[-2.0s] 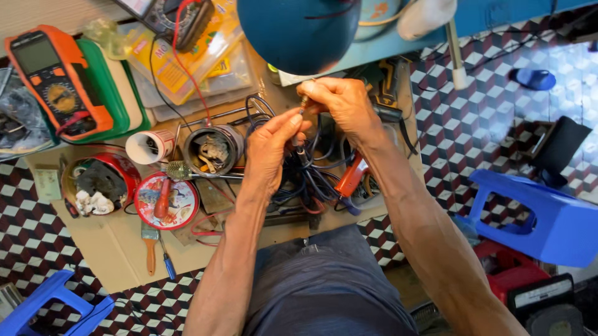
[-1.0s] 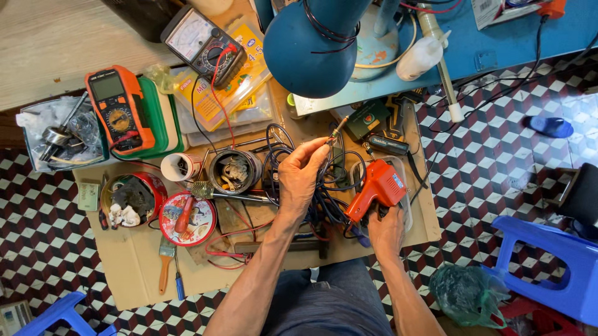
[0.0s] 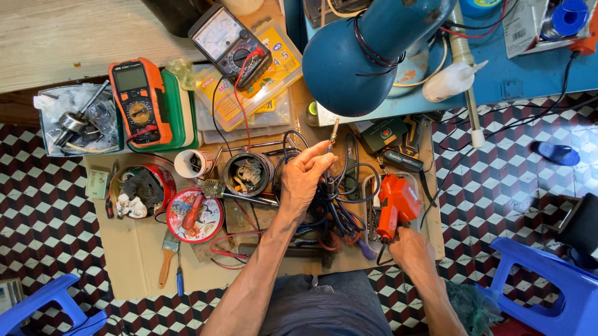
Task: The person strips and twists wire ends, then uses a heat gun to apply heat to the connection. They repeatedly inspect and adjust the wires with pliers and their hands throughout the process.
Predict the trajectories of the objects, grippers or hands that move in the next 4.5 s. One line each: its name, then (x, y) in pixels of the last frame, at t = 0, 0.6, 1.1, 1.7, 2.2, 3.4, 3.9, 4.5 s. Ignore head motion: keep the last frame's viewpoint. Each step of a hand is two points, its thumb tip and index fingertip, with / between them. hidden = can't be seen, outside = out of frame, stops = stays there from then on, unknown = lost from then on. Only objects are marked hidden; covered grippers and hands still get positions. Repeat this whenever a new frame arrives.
metal audio jack plug on dark cable: (334, 135) (332, 135) (347, 139) (345, 143) (343, 143) (331, 140) stops
yellow-handled pliers: hidden hidden (403, 184) (376, 135) (373, 135) (327, 176) (323, 175) (327, 179)
red soldering gun: (396, 201) (389, 204) (377, 191) stops
left hand: (328, 157)/(326, 143) (328, 156)/(328, 143) (336, 157)/(340, 147) (337, 155)/(339, 146) (334, 153)/(337, 148) (321, 151)/(328, 147) stops
right hand: (391, 233)/(396, 237) (377, 239)/(381, 247) (385, 182)/(376, 188) (352, 132)/(352, 133) (349, 131)/(350, 134) (334, 175)/(314, 178) (329, 176)/(313, 177) (331, 184)/(312, 185)

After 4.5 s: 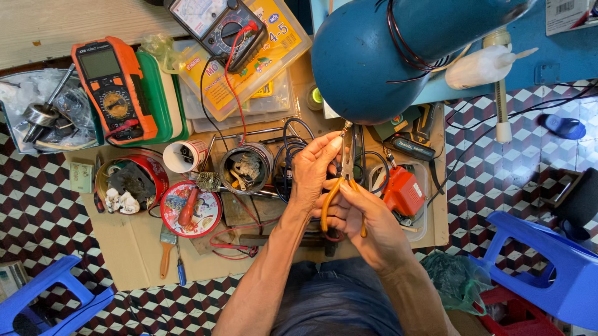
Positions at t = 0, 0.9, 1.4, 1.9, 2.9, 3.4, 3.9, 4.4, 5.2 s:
right hand: (350, 184)/(327, 185) (353, 178)/(331, 182) (352, 176)/(328, 179) (346, 172)/(330, 179) (349, 169)/(331, 177) (345, 169)/(330, 178) (352, 171)/(335, 179) (353, 170)/(337, 181) (356, 175)/(336, 185)

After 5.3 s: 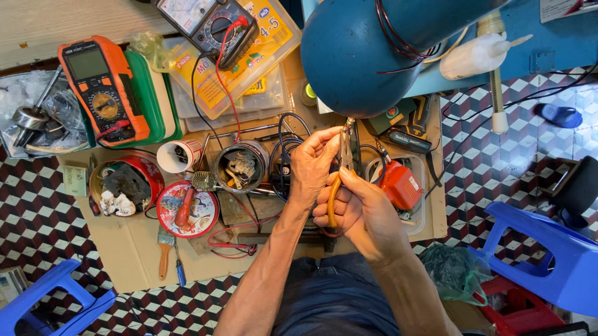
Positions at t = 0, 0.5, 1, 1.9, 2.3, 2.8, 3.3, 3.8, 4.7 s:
right hand: (352, 171)/(330, 179) (353, 169)/(336, 178) (346, 170)/(329, 180) (357, 165)/(338, 171) (358, 163)/(342, 172) (356, 164)/(340, 176) (349, 169)/(326, 175) (351, 166)/(333, 176) (348, 161)/(328, 172)

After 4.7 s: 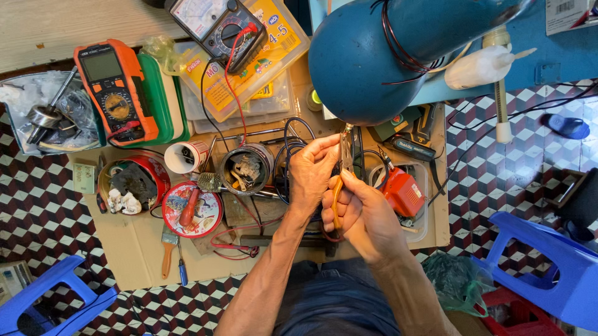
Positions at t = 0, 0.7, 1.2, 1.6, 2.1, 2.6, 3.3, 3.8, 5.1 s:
metal audio jack plug on dark cable: (348, 130) (339, 128) (325, 123) (323, 123) (350, 130) (363, 130) (365, 131) (360, 132) (366, 139)
yellow-handled pliers: (344, 173) (416, 219) (396, 217) hidden hidden hidden hidden hidden hidden
left hand: (338, 146)/(339, 134) (335, 149)/(343, 139) (316, 145)/(331, 133) (316, 146)/(331, 137) (341, 146)/(347, 133) (357, 141)/(358, 129) (358, 142)/(356, 127) (354, 144)/(353, 129) (356, 148)/(353, 144)
right hand: (350, 169)/(331, 179) (407, 221)/(406, 225) (389, 224)/(405, 220) (406, 212)/(414, 211) (363, 139)/(361, 129) (377, 133)/(371, 128) (378, 133)/(370, 128) (383, 131)/(373, 129) (380, 127)/(370, 125)

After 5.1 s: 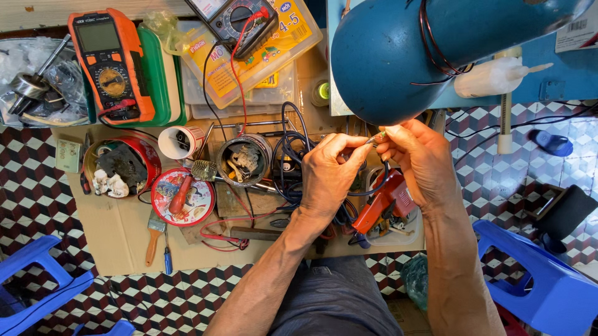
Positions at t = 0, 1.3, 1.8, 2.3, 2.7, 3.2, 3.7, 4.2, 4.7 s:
metal audio jack plug on dark cable: (378, 138) (379, 139) (379, 139) (379, 140) (380, 136) (376, 130) (370, 128) (375, 131) (375, 130)
left hand: (369, 146)/(365, 142) (365, 147)/(366, 139) (364, 148)/(366, 141) (364, 149)/(365, 141) (368, 148)/(368, 137) (366, 142)/(370, 136) (366, 136)/(365, 129) stops
right hand: (394, 126)/(383, 123) (388, 130)/(381, 134) (388, 130)/(379, 134) (388, 132)/(380, 135) (393, 128)/(380, 125) (391, 124)/(381, 120) (386, 129)/(376, 129) stops

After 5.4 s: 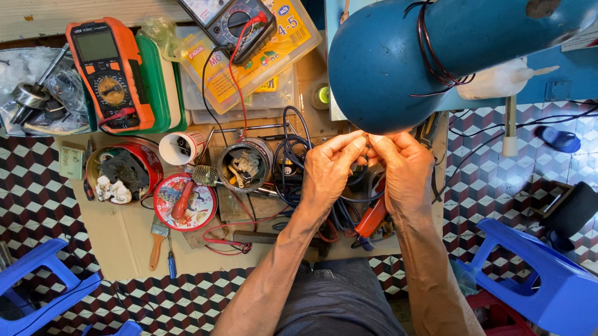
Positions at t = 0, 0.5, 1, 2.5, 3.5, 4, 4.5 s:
left hand: (361, 142)/(364, 132) (358, 141)/(365, 135) (361, 147)/(369, 142) (371, 152)/(370, 137) (364, 146)/(367, 134) (360, 144)/(365, 134) (360, 143)/(364, 134)
right hand: (377, 135)/(370, 133) (381, 134)/(374, 132) (391, 122)/(387, 126) (396, 133)/(385, 132) (387, 128)/(381, 130) (383, 124)/(382, 127) (382, 124)/(378, 127)

